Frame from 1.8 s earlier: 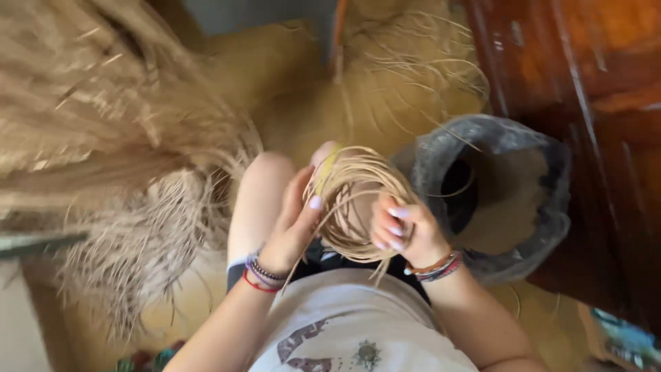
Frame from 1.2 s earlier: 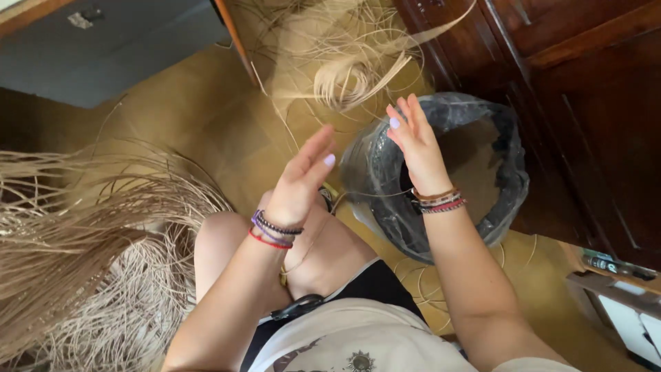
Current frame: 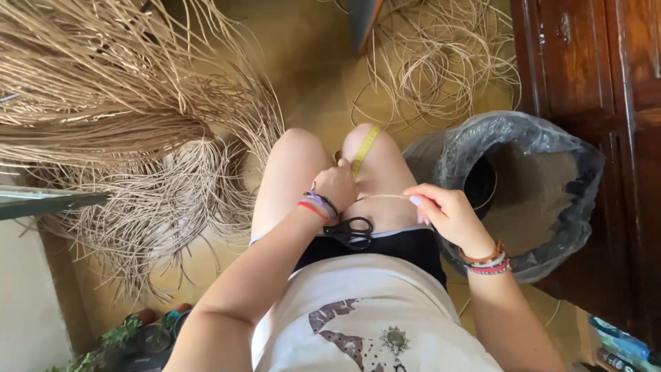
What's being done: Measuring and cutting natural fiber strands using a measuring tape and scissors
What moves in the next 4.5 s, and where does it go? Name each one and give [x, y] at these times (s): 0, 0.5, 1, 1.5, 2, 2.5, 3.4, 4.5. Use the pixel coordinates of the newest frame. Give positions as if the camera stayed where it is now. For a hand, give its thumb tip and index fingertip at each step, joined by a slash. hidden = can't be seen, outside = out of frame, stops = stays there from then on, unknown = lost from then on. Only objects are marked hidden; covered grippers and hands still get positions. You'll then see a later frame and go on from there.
yellow measuring tape: [362, 151] [385, 151] [405, 221] [353, 227] [353, 219] [343, 206] [352, 228] [366, 225]
long tan fiber strand: [387, 196] [414, 180] [446, 193] [353, 219] [353, 212] [343, 200] [354, 221] [365, 217]
left hand: [361, 186]/[343, 174] [381, 181]/[399, 182] [322, 195]/[326, 198] [339, 214]/[340, 195] [344, 211]/[343, 191] [280, 176]/[279, 168] [345, 222]/[335, 211] [282, 211]/[279, 213]
right hand: [416, 200]/[405, 196] [433, 189]/[423, 192] [472, 208]/[471, 211] [386, 224]/[378, 232] [387, 219]/[386, 232] [406, 214]/[393, 213] [391, 219]/[378, 217] [459, 218]/[450, 225]

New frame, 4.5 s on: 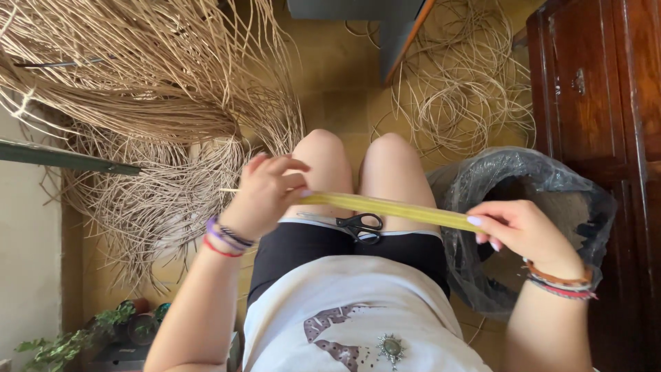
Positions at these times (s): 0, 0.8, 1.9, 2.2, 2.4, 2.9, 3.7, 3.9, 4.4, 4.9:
yellow measuring tape: [387, 209] [395, 209] [371, 215] [373, 215] [374, 217] [395, 228] [392, 220] stops
long tan fiber strand: [387, 203] [396, 205] [363, 216] [366, 215] [367, 217] [393, 223] [400, 210] [400, 205] [385, 171] [401, 207]
left hand: [309, 190]/[305, 193] [370, 208]/[368, 203] [333, 213]/[321, 221] [328, 213]/[314, 224] [330, 215]/[317, 223] [365, 229]/[365, 224] [408, 215]/[408, 203] [402, 215]/[401, 214] [301, 159]/[303, 156] [382, 209]/[389, 208]
right hand: [473, 221]/[464, 228] [438, 211]/[426, 212] [386, 236]/[370, 205] [410, 225]/[400, 222] [410, 225]/[403, 224] [429, 229]/[421, 224] [407, 201]/[386, 211] [402, 214]/[390, 216] [473, 194]/[468, 187] [409, 209]/[413, 207]

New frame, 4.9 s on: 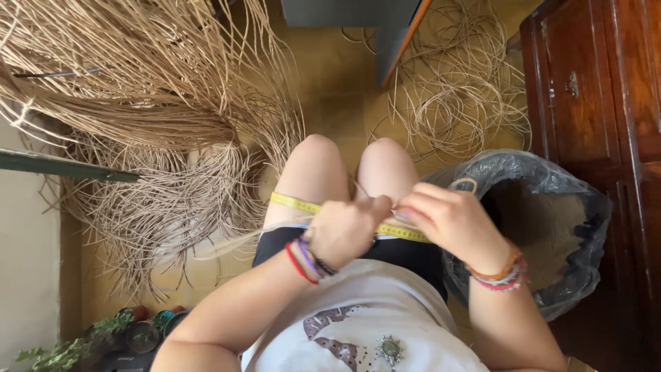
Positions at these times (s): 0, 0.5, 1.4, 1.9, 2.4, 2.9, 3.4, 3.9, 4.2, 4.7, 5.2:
long tan fiber strand: [393, 211] [392, 204] [378, 201] [388, 183] [377, 160] [374, 191] [365, 193] [361, 168] [380, 195] [379, 198] [376, 176]
left hand: [375, 212]/[381, 212] [392, 226]/[398, 178] [328, 206]/[323, 207] [382, 195]/[386, 198] [372, 174]/[387, 167] [318, 147]/[341, 166] [306, 156]/[306, 124] [273, 167]/[275, 166] [373, 213]/[379, 182] [381, 214]/[385, 173] [353, 183]/[352, 177]
right hand: [401, 212]/[405, 210] [399, 208]/[397, 205] [417, 205]/[419, 207] [410, 183]/[399, 180] [384, 193]/[377, 185] [401, 198]/[386, 195] [410, 208]/[406, 207] [443, 193]/[445, 190] [382, 207]/[386, 205] [384, 207]/[383, 201] [404, 178]/[397, 178]

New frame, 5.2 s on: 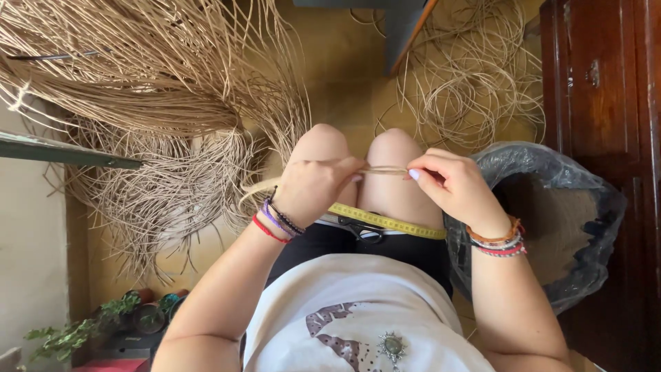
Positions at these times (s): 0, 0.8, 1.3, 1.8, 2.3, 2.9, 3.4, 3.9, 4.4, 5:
yellow measuring tape: [368, 217] [368, 217] [302, 214] [400, 230] [388, 224] [382, 205] [376, 193] [372, 199] [376, 198] [402, 203]
long tan fiber strand: [384, 169] [345, 176] [363, 193] [376, 181] [369, 178] [360, 172] [354, 177] [354, 180] [354, 179] [402, 200]
left hand: [360, 177]/[360, 170] [386, 214]/[384, 202] [402, 235]/[401, 228] [368, 217]/[360, 208] [342, 211]/[344, 204] [384, 202]/[368, 188] [380, 192]/[386, 196] [342, 171]/[346, 182] [295, 168]/[278, 121] [323, 178]/[323, 175]
right hand: [414, 173]/[407, 172] [390, 189]/[382, 187] [403, 202]/[393, 202] [431, 194]/[421, 195] [427, 196]/[418, 198] [401, 189]/[393, 188] [389, 189]/[379, 185] [417, 210]/[407, 202] [430, 217]/[423, 217] [483, 225]/[472, 228]

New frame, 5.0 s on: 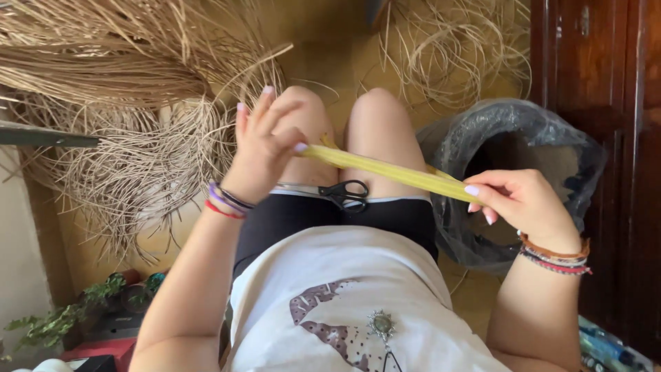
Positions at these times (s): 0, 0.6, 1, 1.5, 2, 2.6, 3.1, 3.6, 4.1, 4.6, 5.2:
yellow measuring tape: [387, 172] [356, 158] [419, 171] [410, 174] [399, 171] [317, 154] [318, 150] [326, 114] stops
black-handled scissors: [341, 193] [341, 193] [341, 193] [341, 193] [341, 193] [341, 193] [341, 193] [332, 197] [374, 187] [377, 199] [351, 198]
long tan fiber strand: [387, 167] [411, 179] [394, 173] [383, 176] [375, 173] [385, 177] [366, 160] [358, 132] [371, 149] [366, 178] [367, 147]
left hand: [302, 148]/[302, 145] [415, 184]/[407, 178] [362, 165]/[354, 163] [334, 168]/[325, 167] [316, 161]/[310, 161] [388, 185]/[383, 174] [350, 166]/[348, 162] [333, 150]/[335, 149] [350, 166]/[353, 168] [361, 187]/[353, 209] [335, 149]/[340, 171]
right hand: [471, 190]/[459, 193] [420, 185]/[411, 186] [446, 188]/[435, 180] [440, 188]/[429, 183] [439, 190]/[425, 187] [395, 182]/[389, 182] [385, 173]/[382, 166] [347, 204]/[333, 182] [368, 223]/[361, 187] [371, 228]/[371, 209] [376, 204]/[367, 185]

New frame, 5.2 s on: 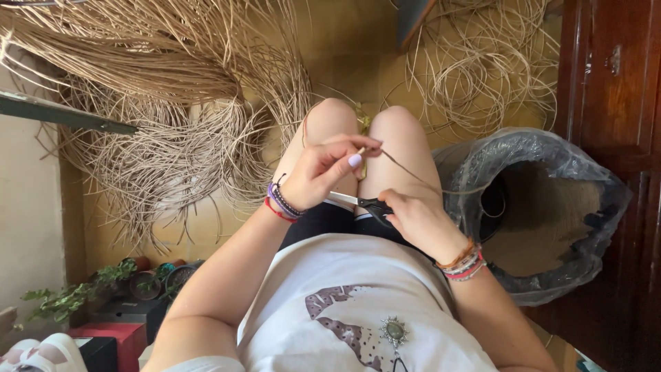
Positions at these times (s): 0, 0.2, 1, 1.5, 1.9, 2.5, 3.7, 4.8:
black-handled scissors: [369, 206] [383, 215] stops
long tan fiber strand: [390, 158] [396, 170] [415, 165] [391, 141] [441, 170] [409, 205] [403, 201] [396, 170]
left hand: [359, 157]/[362, 179] [375, 170]/[374, 190] [416, 163]/[416, 158] [310, 112]/[322, 112] [419, 215]/[422, 170] [400, 234]/[415, 150] [394, 227]/[408, 155] [321, 163]/[307, 160]
right hand: [391, 216]/[383, 197] [389, 196]/[396, 184] [422, 175]/[408, 178] [469, 168]/[463, 163] [424, 199]/[421, 201] [437, 214]/[436, 212] [433, 211]/[433, 211] [472, 201]/[472, 199]

